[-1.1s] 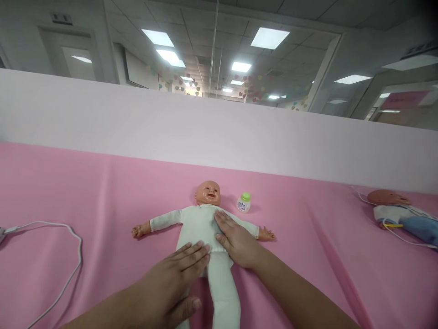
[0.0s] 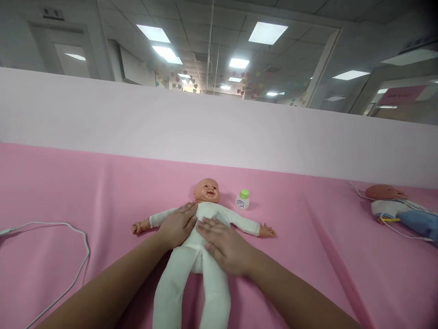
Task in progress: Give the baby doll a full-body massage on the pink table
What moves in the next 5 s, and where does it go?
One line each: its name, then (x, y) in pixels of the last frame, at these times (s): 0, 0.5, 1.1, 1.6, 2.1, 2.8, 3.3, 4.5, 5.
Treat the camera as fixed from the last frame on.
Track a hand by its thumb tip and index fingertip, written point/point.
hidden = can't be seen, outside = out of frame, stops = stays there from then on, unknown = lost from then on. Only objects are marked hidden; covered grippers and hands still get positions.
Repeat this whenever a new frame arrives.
left hand: (197, 217)/(198, 205) (193, 216)/(193, 204) (217, 249)/(228, 227) (198, 219)/(198, 205) (199, 222)/(200, 207) (208, 249)/(220, 231) (205, 219)/(208, 207) (193, 215)/(195, 206) (189, 213)/(192, 207)
right hand: (205, 248)/(194, 229) (226, 221)/(225, 210) (226, 221)/(223, 211) (224, 225)/(221, 212) (206, 238)/(199, 220) (226, 222)/(224, 210) (225, 222)/(224, 211) (230, 219)/(230, 217) (233, 218)/(229, 208)

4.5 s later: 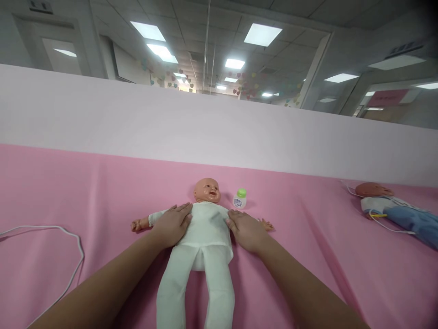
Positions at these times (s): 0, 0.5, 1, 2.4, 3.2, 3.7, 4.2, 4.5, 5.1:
left hand: (191, 215)/(193, 206) (187, 213)/(190, 207) (231, 273)/(230, 266) (234, 270)/(228, 263) (233, 269)/(227, 262) (234, 270)/(228, 262) (233, 272)/(227, 271) (232, 272)/(228, 271) (217, 241)/(216, 245)
right hand: (228, 218)/(228, 216) (231, 217)/(227, 207) (217, 246)/(213, 219) (216, 245)/(213, 227) (219, 247)/(213, 225) (217, 246)/(212, 225) (217, 249)/(209, 230) (218, 249)/(209, 228) (218, 242)/(208, 219)

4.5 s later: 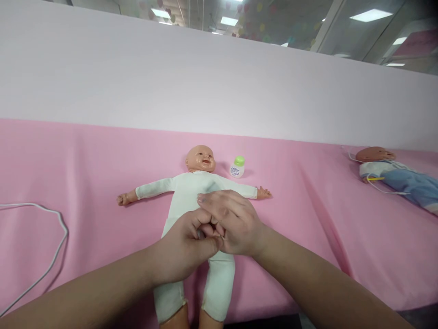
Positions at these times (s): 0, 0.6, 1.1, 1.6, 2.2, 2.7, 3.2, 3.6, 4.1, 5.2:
left hand: (224, 245)/(220, 243) (208, 214)/(207, 218) (215, 235)/(223, 239) (216, 234)/(224, 239) (160, 188)/(159, 179) (138, 197)/(129, 197) unknown
right hand: (208, 223)/(196, 202) (209, 215)/(196, 192) (205, 225)/(198, 186) (205, 226)/(201, 185) (244, 200)/(240, 185) (259, 201)/(256, 187) (263, 186)/(261, 184) (260, 182)/(261, 186) (264, 185)/(262, 182) (262, 185)/(263, 185)

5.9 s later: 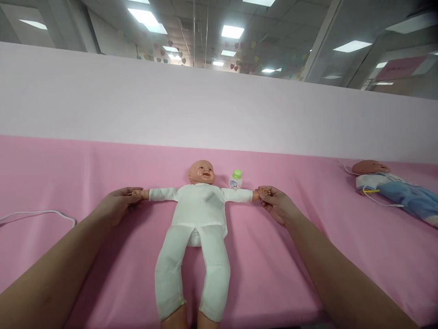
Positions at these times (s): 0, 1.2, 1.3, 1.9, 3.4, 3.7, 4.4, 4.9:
left hand: (144, 194)/(144, 191) (143, 190)/(140, 196) (144, 193)/(143, 194) (143, 190)/(139, 197) (145, 196)/(144, 191) (143, 191)/(142, 194) (147, 191)/(145, 189) (152, 187)/(152, 192)
right hand: (260, 194)/(261, 190) (258, 190)/(258, 198) (258, 191)/(258, 197) (256, 196)/(260, 200) (257, 200)/(256, 196) (256, 195)/(260, 200) (256, 195)/(258, 190) (248, 194)/(251, 194)

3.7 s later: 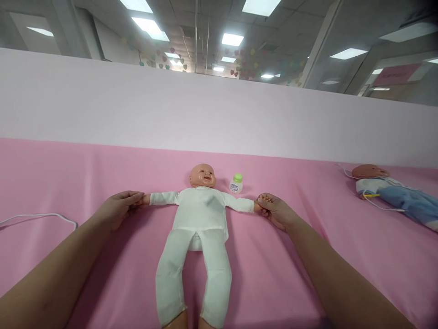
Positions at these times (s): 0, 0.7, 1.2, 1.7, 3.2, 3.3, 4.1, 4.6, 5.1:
left hand: (145, 194)/(144, 198) (148, 194)/(146, 192) (153, 190)/(153, 195) (159, 188)/(159, 192) (158, 188)/(156, 191) (161, 189)/(158, 190) (185, 201)/(185, 194) (156, 191)/(153, 193) (187, 202)/(187, 195)
right hand: (257, 199)/(261, 204) (257, 199)/(259, 193) (249, 198)/(252, 198) (248, 191)/(257, 187) unknown

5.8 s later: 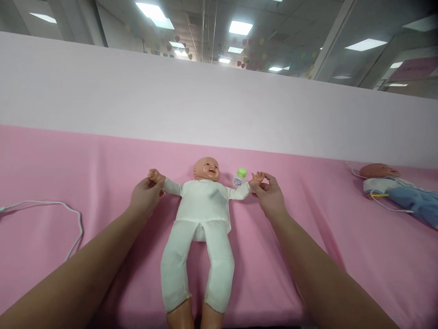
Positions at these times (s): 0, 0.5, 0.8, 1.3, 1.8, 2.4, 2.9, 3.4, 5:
left hand: (166, 181)/(164, 182) (167, 181)/(165, 180) (188, 195)/(195, 186) (182, 190)/(185, 182) (160, 180)/(159, 181) (191, 199)/(195, 192) (169, 181)/(169, 181) (167, 179)/(166, 181) unknown
right hand: (250, 183)/(259, 175) (250, 183)/(262, 172) (227, 200)/(223, 190) (233, 191)/(236, 182) (252, 187)/(256, 189) (224, 206)/(216, 199) (250, 183)/(256, 177) (254, 182)/(265, 176) (252, 184)/(265, 174)

